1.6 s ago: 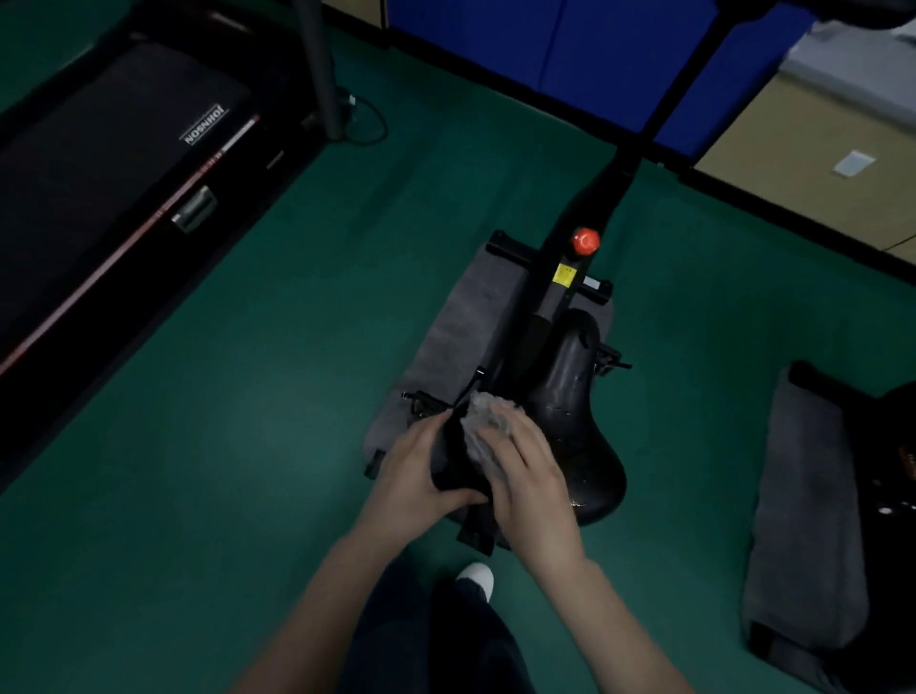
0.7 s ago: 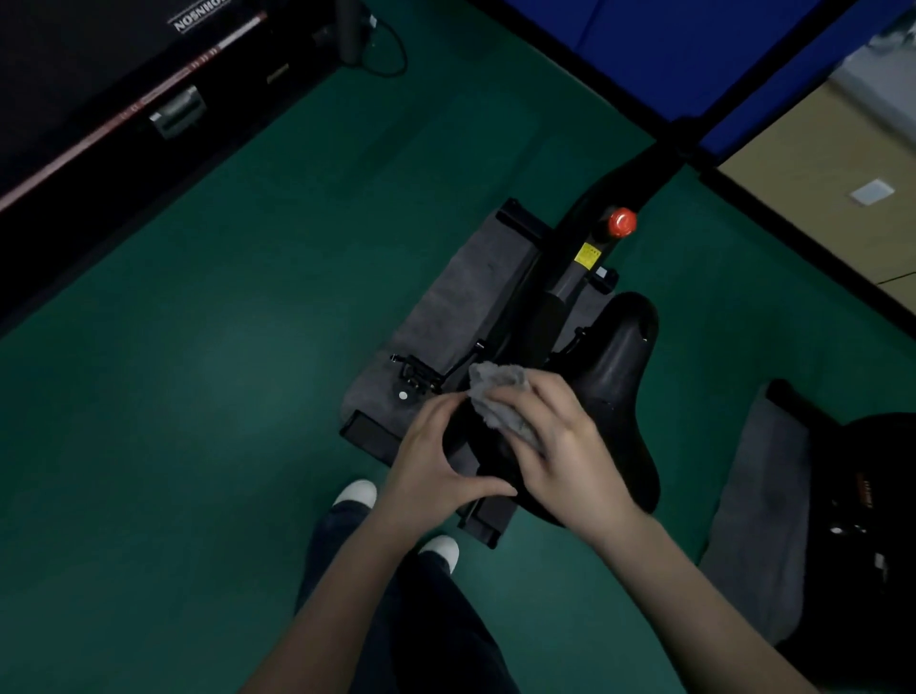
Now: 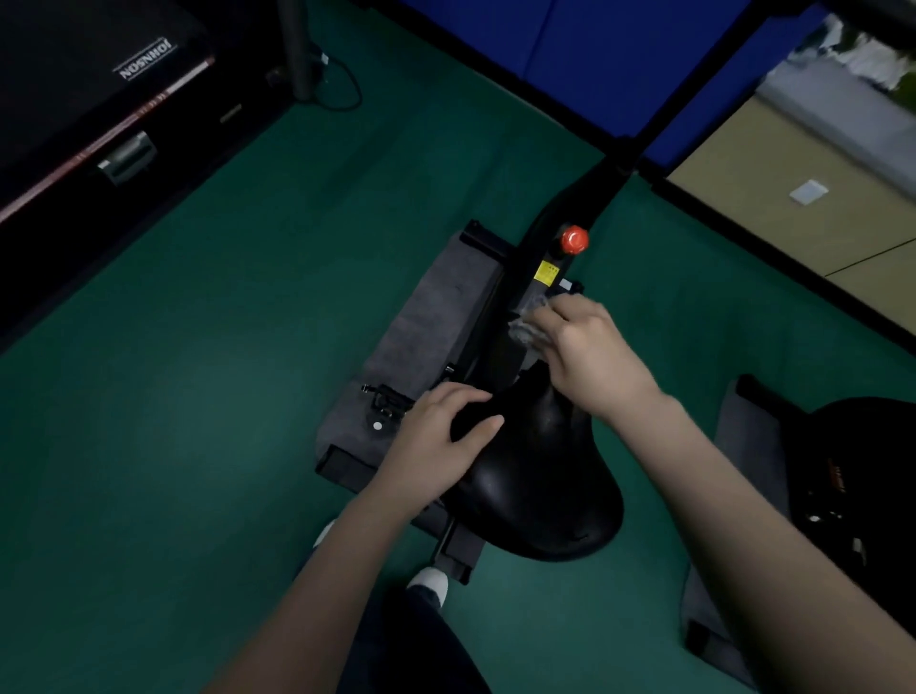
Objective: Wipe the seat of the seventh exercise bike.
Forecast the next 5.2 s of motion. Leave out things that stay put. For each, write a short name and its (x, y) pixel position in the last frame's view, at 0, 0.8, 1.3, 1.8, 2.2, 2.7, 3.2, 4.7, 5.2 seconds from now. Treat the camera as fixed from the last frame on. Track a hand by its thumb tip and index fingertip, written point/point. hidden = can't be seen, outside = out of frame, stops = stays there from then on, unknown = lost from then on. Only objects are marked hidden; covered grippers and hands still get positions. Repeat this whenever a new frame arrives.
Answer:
gray cleaning cloth: (530, 326) (612, 345) (610, 389) (569, 407) (529, 440) (576, 460) (604, 448) (615, 518) (582, 561)
left hand: (498, 417)/(494, 395) (509, 413)/(508, 396) (506, 409)/(507, 395) (503, 409)/(504, 395) (503, 409)/(508, 396) (503, 411)/(511, 396) (498, 411)/(509, 398) (498, 404)/(507, 395) (452, 528)/(461, 409)
right hand: (550, 348)/(536, 328) (607, 355)/(612, 334) (603, 393)/(601, 382) (565, 445)/(557, 400) (523, 481)/(517, 440) (568, 491)/(569, 453) (602, 467)/(600, 438) (607, 538)/(627, 508) (564, 562)/(604, 552)

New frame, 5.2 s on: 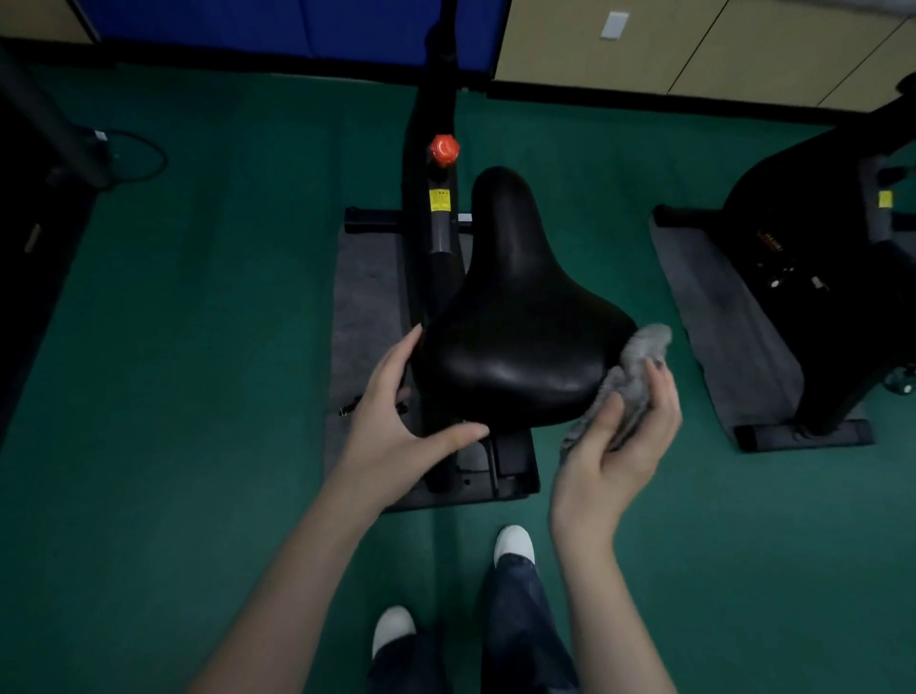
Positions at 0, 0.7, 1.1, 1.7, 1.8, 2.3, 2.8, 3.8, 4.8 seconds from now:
gray cleaning cloth: (627, 384) (595, 342) (685, 371) outside outside outside outside outside outside
left hand: (489, 431)/(427, 322) (480, 411)/(430, 319) (509, 418)/(475, 325) outside/(850, 343) outside outside outside outside outside
right hand: (612, 397)/(641, 361) (593, 363)/(609, 324) (694, 372)/(700, 343) outside outside outside outside outside outside

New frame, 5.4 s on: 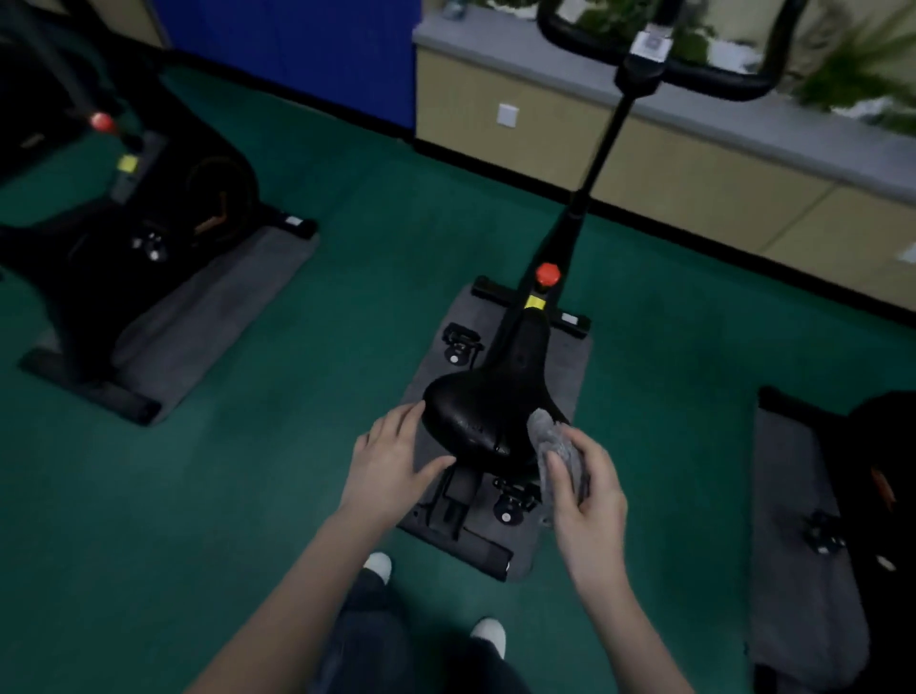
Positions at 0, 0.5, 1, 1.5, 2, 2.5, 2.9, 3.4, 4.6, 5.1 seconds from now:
gray cleaning cloth: (554, 454) (447, 400) (428, 402) (458, 369) (491, 331) (532, 320) (547, 310) (566, 404) (540, 437) (499, 413)
left hand: (453, 448)/(421, 395) (463, 442)/(421, 399) (456, 445)/(422, 400) (433, 403)/(431, 380) (466, 360)/(477, 359) (474, 367)/(483, 364) stops
right hand: (552, 454)/(551, 434) (443, 414)/(435, 388) (434, 421)/(420, 403) (455, 371)/(456, 369) (503, 345)/(494, 328) (527, 337)/(521, 319) (545, 310)/(544, 303) (562, 401)/(557, 392) (527, 450)/(540, 426) (491, 439)/(495, 408)

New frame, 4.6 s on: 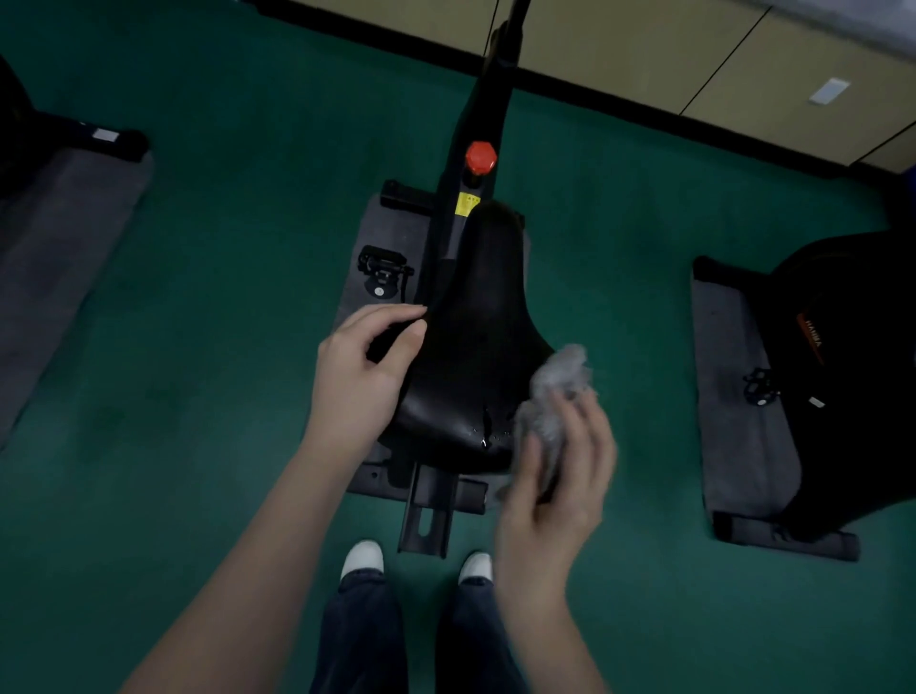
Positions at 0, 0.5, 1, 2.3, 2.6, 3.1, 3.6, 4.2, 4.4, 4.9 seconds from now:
gray cleaning cloth: (550, 408) (479, 386) (460, 353) (379, 362) (349, 394) (440, 347) (596, 413) outside outside outside
left hand: (420, 324)/(432, 309) (420, 320)/(429, 309) (377, 364)/(381, 323) (448, 461)/(350, 377) (435, 457)/(346, 386) (410, 436)/(352, 368) (430, 422)/(414, 361) outside outside outside
right hand: (533, 433)/(546, 390) (474, 428)/(471, 379) (472, 391)/(455, 352) (388, 379)/(364, 345) (363, 416)/(338, 390) (460, 380)/(443, 346) (598, 427)/(594, 386) outside outside outside

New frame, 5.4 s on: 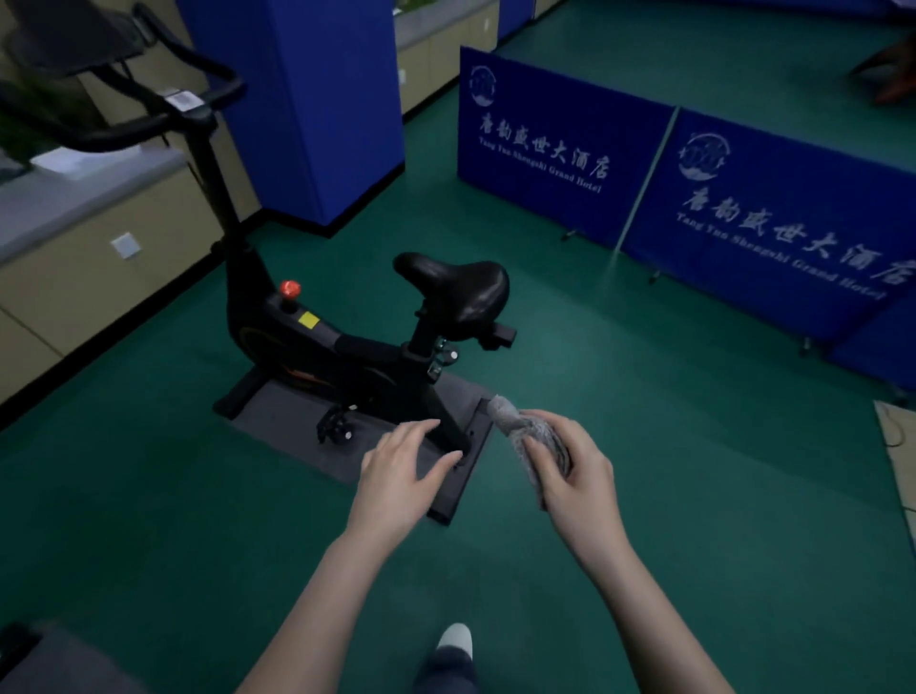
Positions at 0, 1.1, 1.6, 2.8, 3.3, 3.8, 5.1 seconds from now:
gray cleaning cloth: (528, 438) (659, 264) (577, 231) (440, 233) (422, 273) (401, 275) (491, 255)
left hand: (456, 446)/(440, 415) (587, 304)/(555, 295) (508, 292)/(474, 294) (456, 274)/(429, 287) (451, 282)/(429, 295) (452, 300)/(438, 313) (450, 307)/(441, 310)
right hand: (528, 440)/(519, 420) (657, 265)/(649, 255) (575, 231)/(565, 225) (441, 230)/(428, 228) (434, 268)/(421, 273) (404, 276)/(401, 282) (497, 259)/(485, 249)

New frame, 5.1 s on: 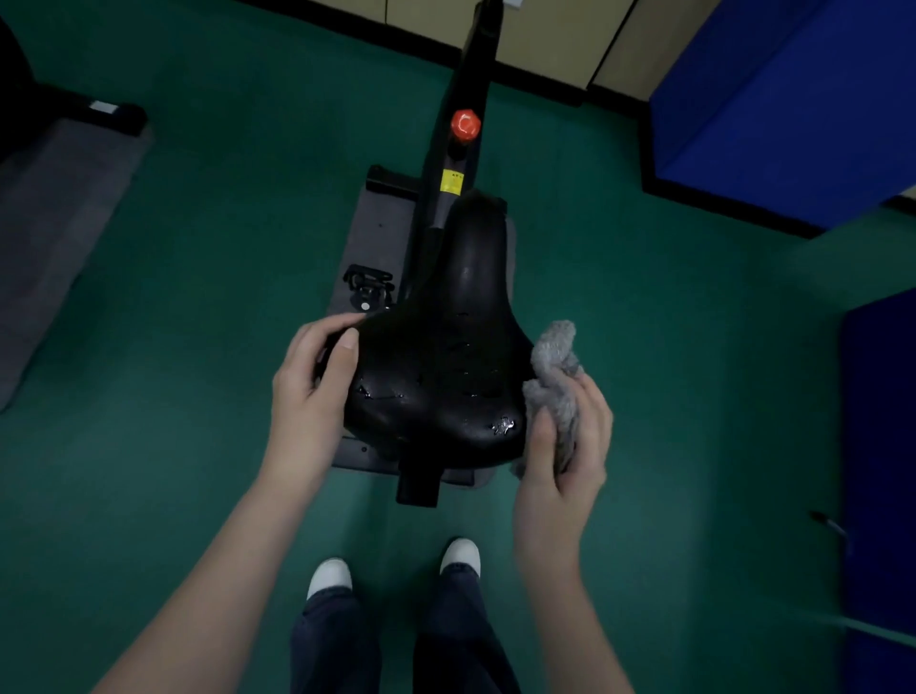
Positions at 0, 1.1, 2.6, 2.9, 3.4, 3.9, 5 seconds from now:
gray cleaning cloth: (551, 389) (520, 353) (396, 394) (460, 411) (336, 403) (310, 337) (556, 372)
left hand: (352, 335)/(370, 321) (351, 335)/(368, 322) (452, 470)/(322, 398) (465, 466)/(386, 420) (456, 450)/(348, 411) (453, 452)/(335, 409) (372, 449)/(337, 383)
right hand: (548, 409)/(561, 369) (518, 367)/(526, 339) (411, 419)/(377, 388) (482, 443)/(442, 419) (358, 416)/(319, 414) (304, 341)/(321, 346) (555, 400)/(547, 361)

